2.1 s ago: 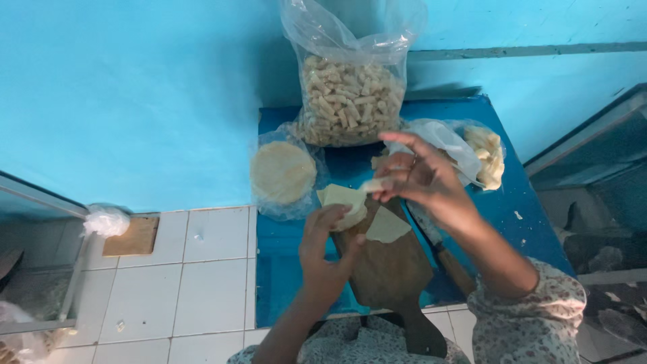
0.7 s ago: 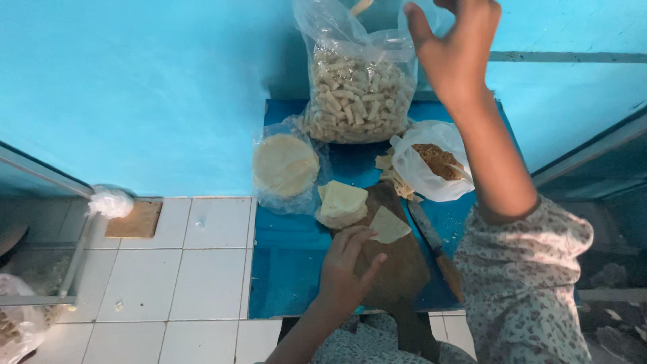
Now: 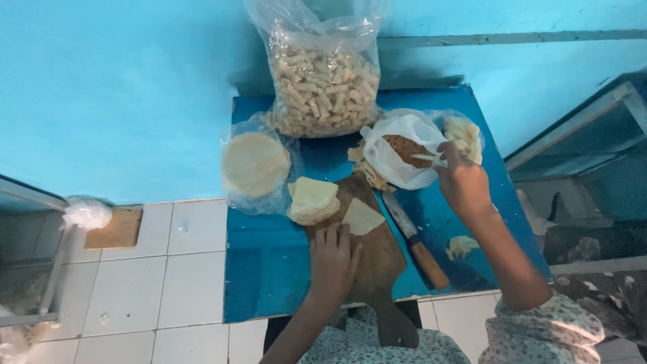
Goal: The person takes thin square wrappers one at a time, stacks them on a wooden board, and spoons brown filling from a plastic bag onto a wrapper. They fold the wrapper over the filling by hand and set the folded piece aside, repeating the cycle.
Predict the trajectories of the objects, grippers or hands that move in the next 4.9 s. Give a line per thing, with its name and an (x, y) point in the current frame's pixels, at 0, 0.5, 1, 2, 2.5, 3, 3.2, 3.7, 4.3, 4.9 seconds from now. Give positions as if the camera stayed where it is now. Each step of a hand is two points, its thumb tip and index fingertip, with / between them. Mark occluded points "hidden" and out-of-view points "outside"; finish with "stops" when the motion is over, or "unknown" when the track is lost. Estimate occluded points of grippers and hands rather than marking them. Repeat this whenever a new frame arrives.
wooden cutting board: (364, 251) (351, 249) (344, 255) (358, 263) stops
small plastic spoon: (427, 158) (426, 157) (423, 158) (390, 222) (375, 230) (440, 154) (438, 167) stops
left hand: (357, 249)/(346, 225) (395, 305)/(388, 269) (382, 338)/(370, 328) (348, 241)/(338, 228) (348, 235)/(339, 225) (349, 233)/(342, 217) (350, 231)/(349, 219) (353, 240)/(354, 234) (354, 242)/(356, 227) (359, 247)/(363, 236)
right hand: (439, 167)/(443, 151) (426, 156)/(434, 147) (426, 154)/(439, 145) (398, 221)/(408, 206) (394, 240)/(396, 236) (437, 160)/(458, 140) (392, 215)/(405, 197) (372, 234)/(381, 216) (367, 246)/(370, 228) (373, 246)/(374, 225)

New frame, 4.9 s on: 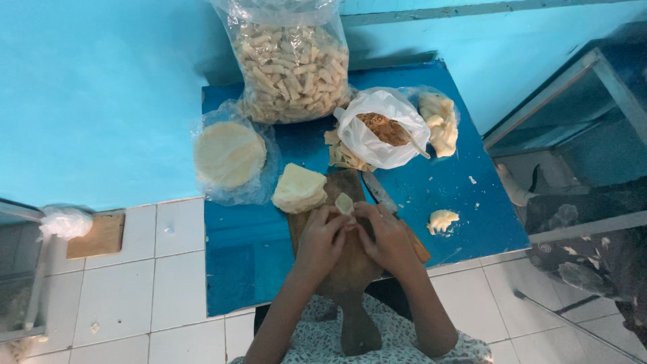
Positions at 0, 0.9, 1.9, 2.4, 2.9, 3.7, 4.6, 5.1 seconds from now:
thin pale wrapper: (345, 207) (344, 205) (346, 203) (346, 201) (347, 200) (345, 198) (340, 198) (339, 190)
left hand: (345, 231)/(348, 219) (341, 228)/(348, 218) (338, 216)/(342, 214) (344, 218)/(343, 213) (342, 213)/(346, 207) (341, 216)/(341, 207) (325, 197)/(326, 185) (296, 184)/(295, 173)
right hand: (359, 229)/(358, 208) (358, 229)/(355, 198) (355, 217)/(346, 200) (354, 219)/(347, 188) (357, 215)/(348, 194) (354, 213)/(343, 193) (349, 219)/(345, 185) (355, 209)/(346, 173)

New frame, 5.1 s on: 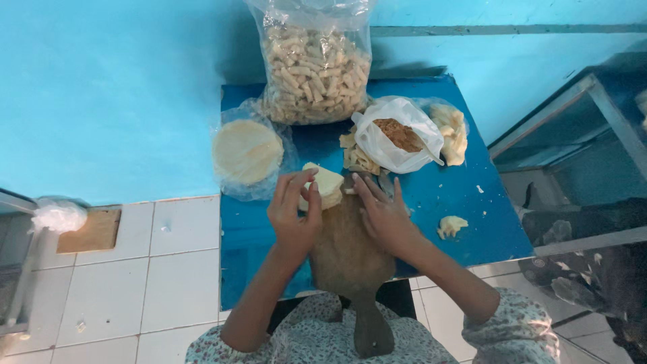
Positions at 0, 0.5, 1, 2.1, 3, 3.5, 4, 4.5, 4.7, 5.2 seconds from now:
thin pale wrapper: hidden hidden hidden (349, 189) (366, 217) (372, 214) stops
thin pale wrapper: hidden hidden hidden hidden (318, 175) (319, 179) (363, 251) (358, 217) (355, 222) (364, 222)
left hand: (312, 182)/(314, 171) (299, 170)/(299, 156) (295, 163)/(295, 152) (325, 187)/(320, 180) (312, 201)/(313, 188) (311, 174)/(306, 169) (354, 238)/(349, 223) (335, 227)/(338, 222) (330, 241)/(335, 234) (313, 205)/(312, 193)
right hand: (363, 212)/(356, 176) (357, 181)/(332, 156) (344, 55)/(338, 27) (350, 182)/(343, 146) (375, 242)/(377, 225) (374, 242)/(382, 224) (371, 245)/(385, 210) (368, 224)/(373, 207) (365, 236)/(365, 226) (375, 245)/(371, 230)

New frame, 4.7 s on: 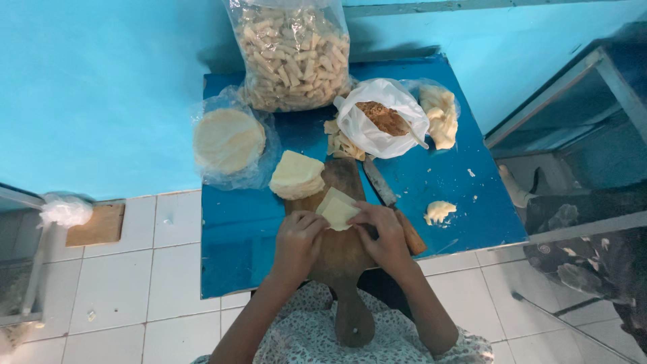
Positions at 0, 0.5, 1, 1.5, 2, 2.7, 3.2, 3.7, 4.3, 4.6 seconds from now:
thin pale wrapper: hidden (300, 165) (303, 164) (303, 164) (305, 163) (258, 148) (331, 200) (343, 219) (344, 212) (344, 214)
left hand: (320, 233)/(325, 226) (299, 197)/(298, 185) (295, 174)/(294, 172) (299, 175)/(295, 172) (302, 170)/(298, 166) (244, 124)/(252, 123) (323, 197)/(320, 177) (352, 208)/(344, 192) (330, 220)/(334, 211) (330, 226)/(332, 210)
right hand: (356, 227)/(355, 216) (365, 236)/(359, 221) (347, 241)/(347, 220) (324, 255)/(318, 230) (312, 221)/(310, 195) (308, 234)/(306, 210) (342, 228)/(339, 215) (348, 216)/(370, 188) (359, 222)/(357, 208) (360, 229)/(358, 214)

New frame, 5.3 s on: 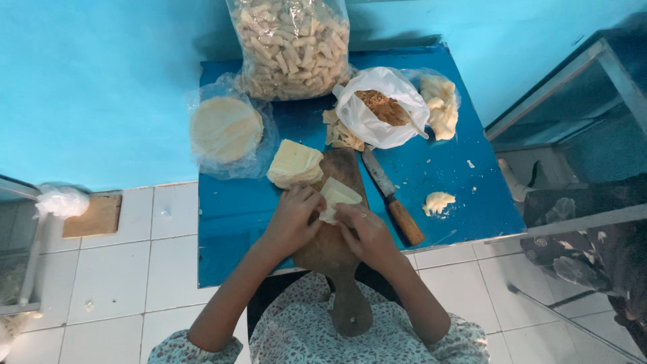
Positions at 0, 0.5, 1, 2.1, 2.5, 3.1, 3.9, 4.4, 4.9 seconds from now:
thin pale wrapper: hidden hidden (295, 158) (277, 131) (355, 211) (345, 235) (337, 229) stops
left hand: (319, 221)/(321, 208) (313, 225)/(314, 218) (317, 230)/(314, 220) (273, 115)/(270, 119) (340, 227)/(343, 209) (338, 243)/(332, 216) (316, 216)/(308, 200) (299, 167)/(295, 164) (296, 164)/(294, 165)
right hand: (340, 227)/(339, 207) (339, 230)/(338, 218) (330, 245)/(329, 229) (327, 255)/(330, 224) (373, 220)/(376, 195) (360, 235)/(372, 207) (355, 239)/(359, 215) (344, 248)/(346, 225) (344, 248)/(346, 225)

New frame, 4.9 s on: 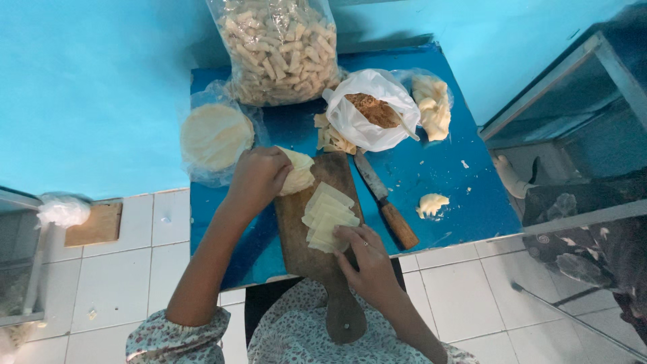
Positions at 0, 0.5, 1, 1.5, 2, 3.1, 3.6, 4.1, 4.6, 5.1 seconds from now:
thin pale wrapper: (294, 160) (296, 160) (297, 158) (300, 161) (243, 126) (309, 239) (350, 252) (337, 245) (336, 250) (331, 251)
left hand: (289, 169)/(286, 170) (289, 164)/(287, 162) (291, 157)/(288, 155) (303, 163)/(292, 160) (247, 121)/(246, 125) (305, 242)/(302, 240) (350, 256)/(346, 248) (325, 249)/(322, 231) (319, 242)/(310, 227) (290, 177)/(287, 173)
right hand: (338, 253)/(339, 230) (309, 202)/(303, 173) (308, 196)/(307, 171) (309, 190)/(309, 164) (312, 188)/(314, 161) (364, 242)/(356, 228) (362, 249)/(368, 223) (348, 246)/(361, 216) (347, 257)/(356, 229) (339, 263)/(341, 234)

